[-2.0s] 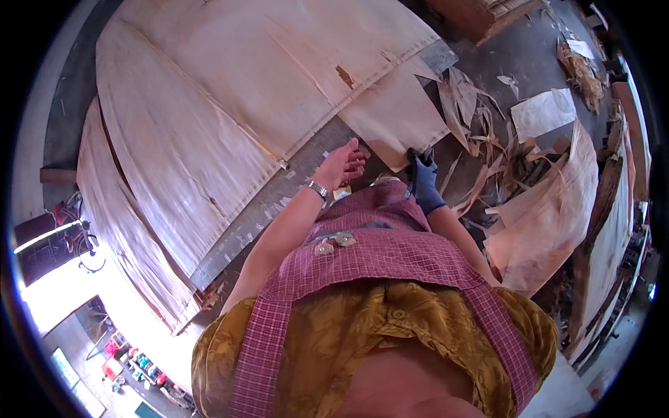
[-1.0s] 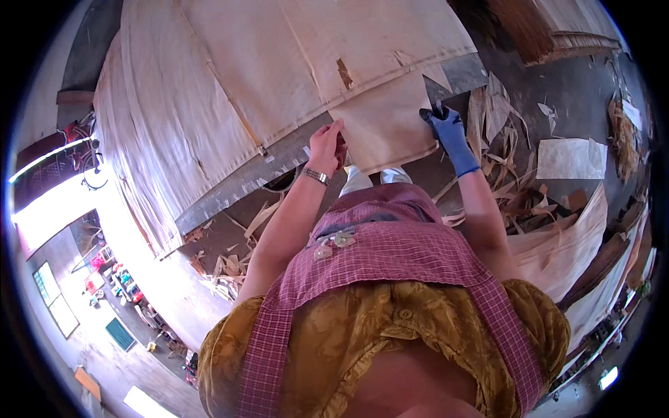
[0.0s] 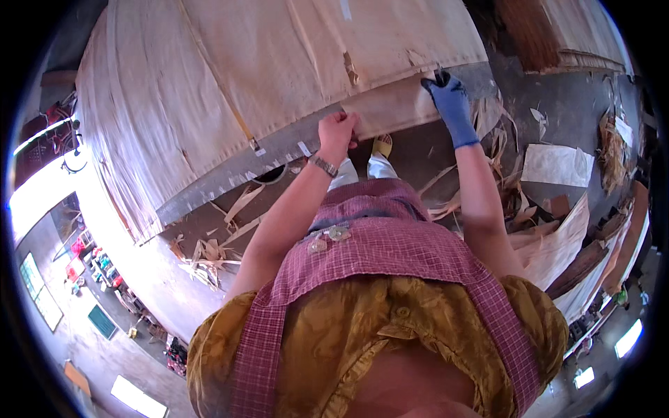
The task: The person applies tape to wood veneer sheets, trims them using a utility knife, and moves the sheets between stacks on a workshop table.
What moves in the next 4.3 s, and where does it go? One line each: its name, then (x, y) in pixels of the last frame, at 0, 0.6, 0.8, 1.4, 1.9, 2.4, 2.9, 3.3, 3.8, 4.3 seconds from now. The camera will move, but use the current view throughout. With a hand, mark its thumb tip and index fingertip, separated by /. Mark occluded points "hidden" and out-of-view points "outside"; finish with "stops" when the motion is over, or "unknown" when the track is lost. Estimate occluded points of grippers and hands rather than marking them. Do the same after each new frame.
utility knife: (439, 77) (448, 94) (448, 93) (448, 68) (456, 74) (447, 71) (453, 63) (455, 69) (457, 76) (459, 76)
narrow veneer patch piece: (391, 107) (395, 100) (393, 98) (392, 89) (396, 87) (390, 84) hidden hidden hidden hidden
left hand: (357, 112)/(357, 120) (353, 103)/(352, 111) (349, 100)/(349, 109) (355, 103)/(355, 107) (356, 103)/(357, 107) (352, 111)/(341, 94) (330, 117)/(313, 88) (327, 121)/(311, 92) (326, 122)/(310, 94) (326, 90)/(312, 63)
right hand: (423, 81)/(436, 78) (442, 69)/(442, 77) (446, 68)/(446, 74) (427, 74)/(441, 70) (438, 73)/(452, 72) (429, 77)/(451, 67) (455, 72)/(456, 54) (459, 79)/(459, 58) (461, 84)/(461, 63) (463, 84)/(462, 65)

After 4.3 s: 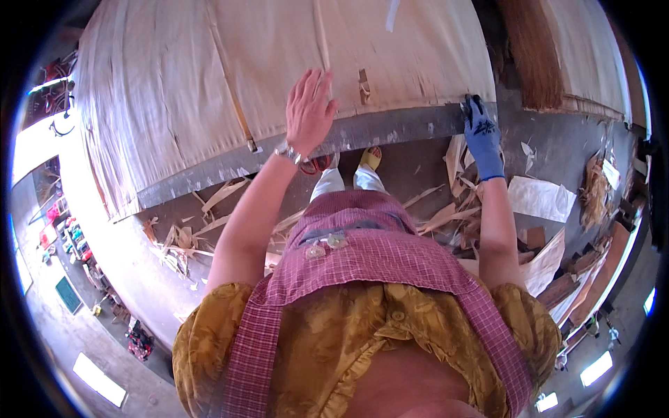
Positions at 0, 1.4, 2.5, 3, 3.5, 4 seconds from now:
utility knife: (466, 107) (355, 92) (368, 20) (410, 47) (442, 102) (453, 127)
left hand: (338, 100)/(329, 70) (366, 40)/(367, 10) (360, 41)/outside (394, 55)/(403, 24) (390, 58)/(407, 27) (389, 57)/(404, 26)
right hand: (469, 115)/(471, 96) (349, 108)/(365, 96) (375, 29)/(380, 24) (420, 58)/(423, 51) (443, 113)/(452, 109) (446, 128)/(454, 119)

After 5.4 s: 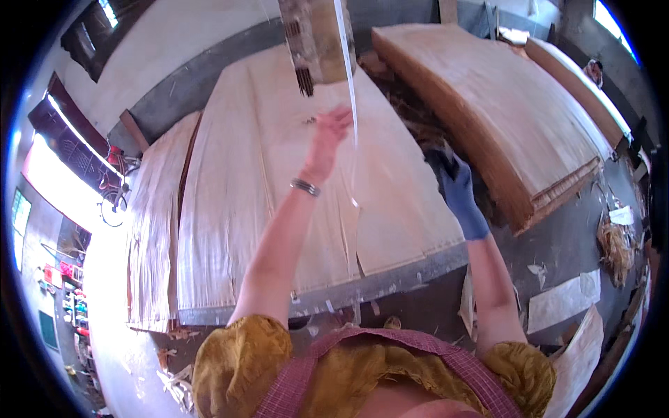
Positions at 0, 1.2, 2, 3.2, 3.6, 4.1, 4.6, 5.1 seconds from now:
utility knife: (445, 161) (421, 239) (415, 313) (296, 346) (403, 300) (417, 244) (418, 242) (419, 239)
long white tape strip: hidden (409, 314) (340, 318) hidden (364, 301) (386, 262) stops
left hand: (320, 114)/(345, 106) (411, 243)/(414, 239) (299, 333)/(297, 339) (254, 371)/(251, 374) (337, 301)/(329, 305) (350, 273)/(340, 278) (362, 281)/(350, 276) (369, 281)/(358, 270)
right hand: (435, 164)/(433, 156) (411, 265)/(411, 226) (417, 312)/(416, 294) (295, 349)/(290, 345) (398, 303)/(396, 304) (416, 253)/(418, 256) stops

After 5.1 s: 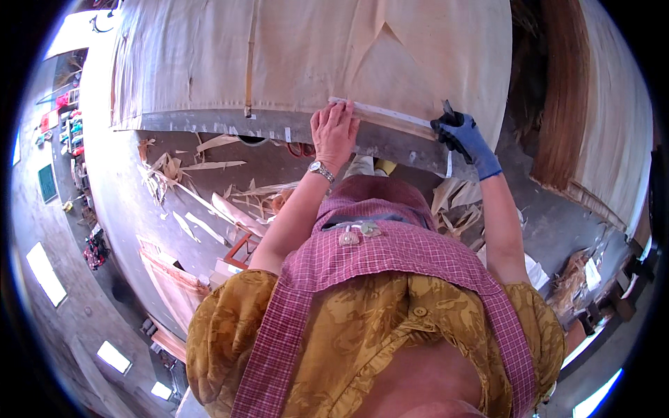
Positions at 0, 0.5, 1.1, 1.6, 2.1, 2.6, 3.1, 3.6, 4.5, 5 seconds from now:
utility knife: (448, 112) (458, 117) (475, 141) (415, 36) (424, 45) (444, 68) (403, 62) (468, 91) (530, 139) (546, 72)
short white tape strip: hidden hidden hidden (406, 107) (421, 122) (425, 149) (416, 117) (428, 128) hidden hidden
left hand: (356, 122)/(350, 102) (372, 134)/(368, 103) (442, 163)/(446, 128) (373, 45)/(373, 20) (387, 47)/(395, 32) (420, 88)/(427, 64) (353, 59)/(351, 40) (376, 75)/(372, 54) (506, 53)/(493, 32) (492, 69)/(479, 44)
right hand: (436, 123)/(439, 128) (442, 126)/(456, 125) (467, 145)/(466, 143) (400, 31)/(397, 36) (415, 47)/(420, 49) (433, 74)/(445, 78) (388, 60)/(389, 64) (456, 72)/(455, 74) (529, 151)/(529, 123) (546, 75)/(540, 67)

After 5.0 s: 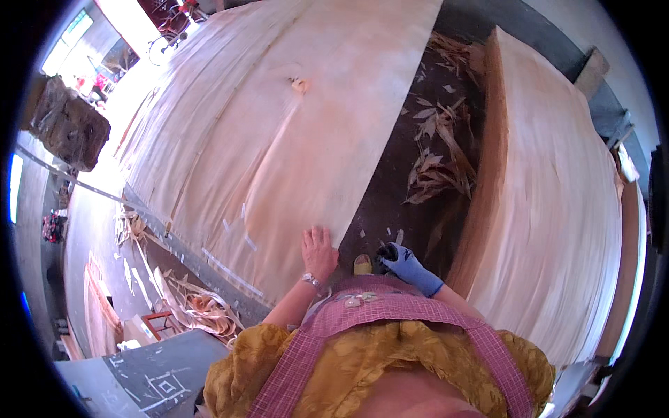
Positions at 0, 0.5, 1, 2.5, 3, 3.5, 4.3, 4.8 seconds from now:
utility knife: (385, 254) (385, 137) (363, 125) (379, 115) (382, 102) (376, 106) hidden hidden
large pale veneer sheet: (272, 136) (279, 144) (274, 107) (281, 83) (275, 77) (273, 89) (325, 153) (332, 156)
narrow veneer patch piece: hidden hidden (305, 175) (307, 163) (309, 156) (311, 165) hidden hidden
short white tape strip: hidden hidden (306, 283) (310, 295) (308, 289) (323, 295) (296, 299) (299, 301)
left hand: (335, 250)/(323, 228) (307, 238)/(302, 239) (228, 185)/(224, 190) (215, 167)/(211, 171) (216, 165)/(213, 164) (233, 175)/(229, 176) (245, 228)/(222, 229) (246, 231)/(222, 233)
right hand: (379, 258)/(382, 249) (379, 134)/(388, 135) (353, 131)/(339, 120) (370, 122)/(363, 120) (369, 112)/(363, 110) (373, 110)/(367, 109) (367, 137)/(365, 129) (373, 130)/(370, 121)

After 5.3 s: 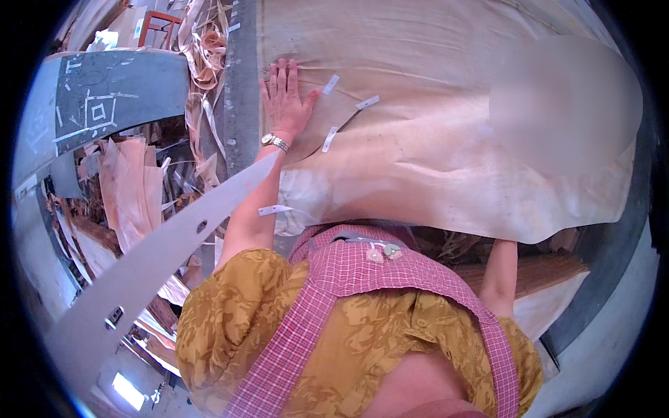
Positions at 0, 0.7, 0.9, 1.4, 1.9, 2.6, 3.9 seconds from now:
large pale veneer sheet: (444, 115) (419, 76) stops
short white tape strip: (274, 210) (280, 222) (282, 225) (285, 232) (311, 195) hidden hidden
veneer offcut strip: hidden hidden (421, 225) (419, 217) (467, 229) (486, 255) (550, 294)
left hand: (318, 89)/(295, 61) (342, 144)/(325, 111) (336, 156)/(321, 124) (316, 139)/(300, 111) (349, 102)/(328, 74) (403, 167)/(406, 137) (511, 337)/(513, 331)
right hand: (497, 192)/(506, 185) (461, 211)/(469, 199) (454, 218)/(458, 207) (450, 260)/(453, 255) (470, 264)/(473, 265) (493, 284)/(494, 287) (541, 341)/(546, 340)

